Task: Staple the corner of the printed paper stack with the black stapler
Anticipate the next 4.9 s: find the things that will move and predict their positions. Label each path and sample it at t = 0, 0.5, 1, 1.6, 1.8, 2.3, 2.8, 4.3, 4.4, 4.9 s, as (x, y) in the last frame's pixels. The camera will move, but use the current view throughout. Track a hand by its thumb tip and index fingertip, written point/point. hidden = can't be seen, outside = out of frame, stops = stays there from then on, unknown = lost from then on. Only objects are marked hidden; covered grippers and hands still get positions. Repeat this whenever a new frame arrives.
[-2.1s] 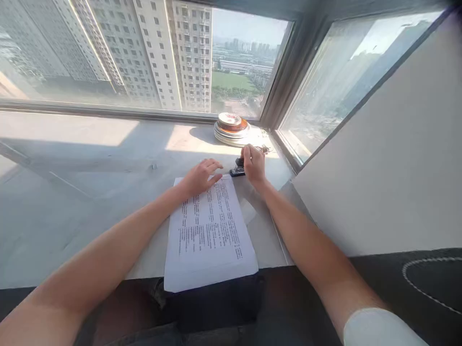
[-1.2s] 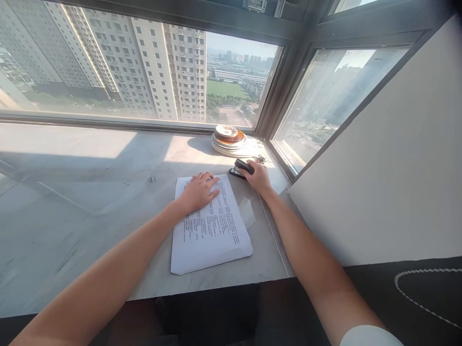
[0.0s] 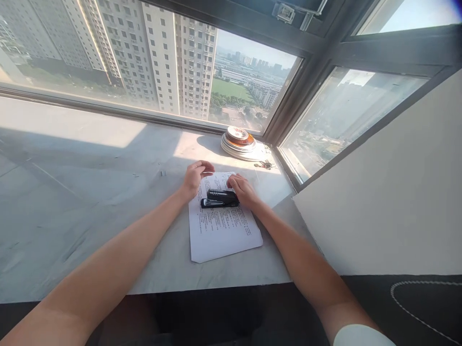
black stapler: (220, 199) (218, 200) (230, 174) (221, 198) (223, 199) (223, 199) (223, 199) (232, 181) stops
small strip of staples: hidden hidden hidden (218, 172) (223, 179) (254, 170) stops
small strip of staples: (163, 173) (163, 173) (163, 173) (163, 173) (163, 173) (163, 173) hidden (212, 171) (216, 174) (217, 176)
left hand: (207, 168)/(212, 167) (201, 161)/(206, 161) (214, 165)/(221, 168) (222, 173)/(224, 173) (226, 183)/(225, 185) (195, 153)/(200, 162) (168, 174)/(168, 172) (215, 172)/(210, 169) (216, 174)/(213, 172) (216, 173)/(215, 170)
right hand: (230, 177)/(230, 190) (219, 208)/(215, 197) (235, 181)/(224, 179) (221, 194)/(222, 191) (228, 182)/(225, 178) (256, 172)/(253, 174) (234, 189)/(228, 186) (231, 185)/(233, 182) stops

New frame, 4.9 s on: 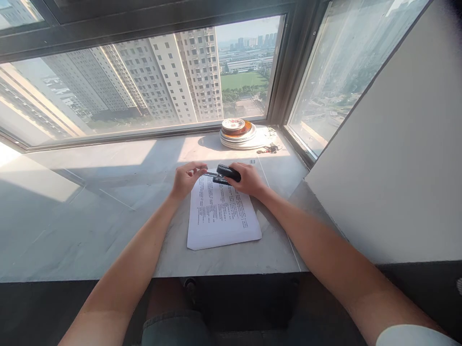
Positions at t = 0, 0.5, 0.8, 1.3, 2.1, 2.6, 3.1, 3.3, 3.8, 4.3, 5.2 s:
black stapler: (227, 174) (227, 175) (226, 176) (226, 177) (224, 184) (253, 158) (246, 166) (244, 169) (243, 170) (242, 172) (232, 177)
printed paper stack: (222, 210) (222, 210) (222, 210) (222, 210) (222, 210) (221, 208) (225, 220) (225, 220) (224, 224) (220, 215) (226, 215)
left hand: (207, 169)/(207, 166) (212, 176)/(213, 172) (212, 178)/(214, 176) (211, 180)/(212, 178) (217, 184)/(216, 175) (210, 175)/(211, 171) (212, 175)/(213, 171) (215, 178)/(218, 174) (213, 176)/(214, 178) (205, 168)/(206, 173) (205, 170)/(207, 172)
right hand: (227, 178)/(228, 174) (226, 178)/(228, 175) (225, 180)/(225, 175) (226, 180)/(226, 176) (222, 188)/(222, 182) (255, 160)/(251, 152) (251, 168)/(244, 163) (248, 170)/(243, 166) (248, 171)/(242, 168) (246, 173)/(239, 171) (229, 169)/(231, 178)

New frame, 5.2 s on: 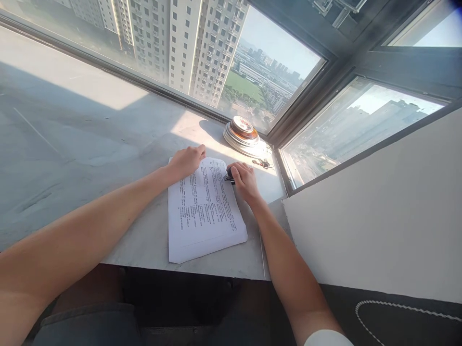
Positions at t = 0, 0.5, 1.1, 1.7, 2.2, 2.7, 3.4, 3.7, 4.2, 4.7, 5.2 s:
black stapler: (231, 175) (227, 176) (224, 177) (223, 177) (223, 177) (226, 176) (238, 175) (255, 174) (250, 173) stops
printed paper stack: (204, 209) (206, 209) (206, 209) (206, 208) (206, 208) (206, 209) (212, 212) (208, 217) (208, 218) (205, 216) (205, 215)
left hand: (203, 155)/(203, 159) (204, 155)/(204, 158) (204, 155)/(204, 158) (203, 155)/(203, 158) (203, 155)/(203, 158) (202, 155)/(203, 158) (203, 156)/(201, 159) (206, 160)/(204, 163) (216, 179)/(222, 179) stops
right hand: (234, 166)/(228, 175) (228, 169)/(228, 179) (224, 171)/(226, 181) (224, 170)/(225, 181) (223, 170)/(226, 181) (220, 172)/(219, 177) (219, 171)/(219, 171) (245, 162)/(244, 163) stops

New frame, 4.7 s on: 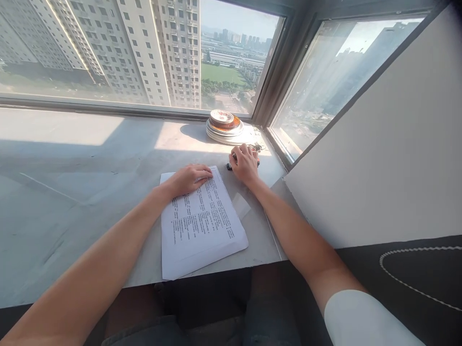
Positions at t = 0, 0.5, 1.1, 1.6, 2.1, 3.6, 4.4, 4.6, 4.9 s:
black stapler: (240, 163) (240, 163) (240, 159) (238, 162) (235, 161) (224, 168) (192, 193) (194, 194) (224, 162)
printed paper stack: (200, 221) (199, 221) (196, 228) (196, 228) (196, 228) (254, 265) hidden hidden hidden
left hand: (208, 180)/(215, 179) (208, 179)/(215, 179) (209, 180)/(215, 179) (209, 181)/(216, 182) (207, 183)/(214, 183) (206, 208)/(203, 194) (174, 195)/(183, 192) (184, 198)/(188, 195) (189, 199)/(188, 195)
right hand: (232, 155)/(232, 157) (232, 155)/(232, 157) (232, 155)/(233, 154) (244, 150)/(240, 156) (244, 154)/(240, 158) (235, 177)/(236, 174) (207, 208)/(203, 198) (208, 207)/(204, 198) (237, 172)/(237, 167)

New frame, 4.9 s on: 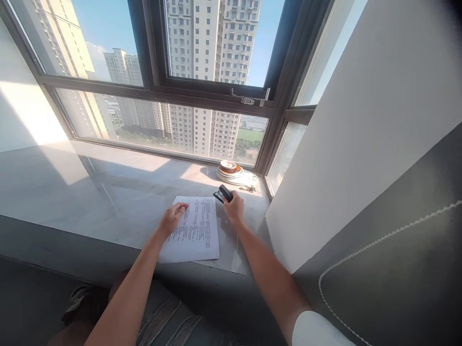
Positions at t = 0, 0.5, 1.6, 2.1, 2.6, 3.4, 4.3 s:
black stapler: (224, 194) (234, 199) (221, 213) (221, 213) (221, 213) (221, 213) (206, 212)
printed paper stack: (192, 229) (192, 229) (192, 229) (195, 235) (152, 231) (200, 239) (202, 233)
left hand: (187, 207)/(188, 207) (188, 212)/(191, 209) (168, 209)/(173, 206) (139, 221)/(146, 220) (126, 222)/(134, 220) (123, 228)/(133, 222) (185, 214)/(190, 207)
right hand: (225, 199)/(226, 196) (234, 207)/(237, 204) (232, 193)/(232, 195) (215, 198)/(224, 192) (160, 199)/(172, 190) (208, 201)/(211, 198) (201, 210)/(204, 205)

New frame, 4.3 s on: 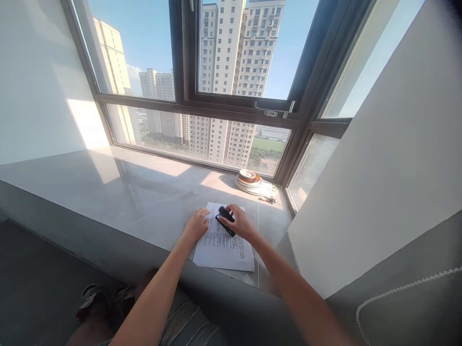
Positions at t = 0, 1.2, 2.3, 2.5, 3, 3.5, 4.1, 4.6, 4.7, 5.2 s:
black stapler: (226, 219) (220, 221) (220, 215) (218, 213) (216, 214) (221, 217) (222, 221) stops
small strip of staples: hidden hidden hidden hidden (198, 216) (205, 213) (226, 205) (241, 200) (257, 205) (249, 204)
left hand: (206, 219)/(211, 213) (204, 206)/(211, 209) (198, 203)/(200, 204) (192, 203)/(200, 206) (199, 212)/(205, 209) (205, 212)/(208, 216) (212, 224)/(208, 232) (205, 214)/(211, 226) (205, 214)/(211, 227) (204, 211)/(208, 220)
right hand: (223, 217)/(225, 213) (231, 209)/(229, 217) (221, 220)/(216, 211) (224, 218)/(213, 212) (224, 219)/(214, 213) (217, 223)/(217, 214) (210, 231)/(209, 227) (242, 204)/(241, 207) (254, 202)/(252, 206) (249, 209)/(247, 206)

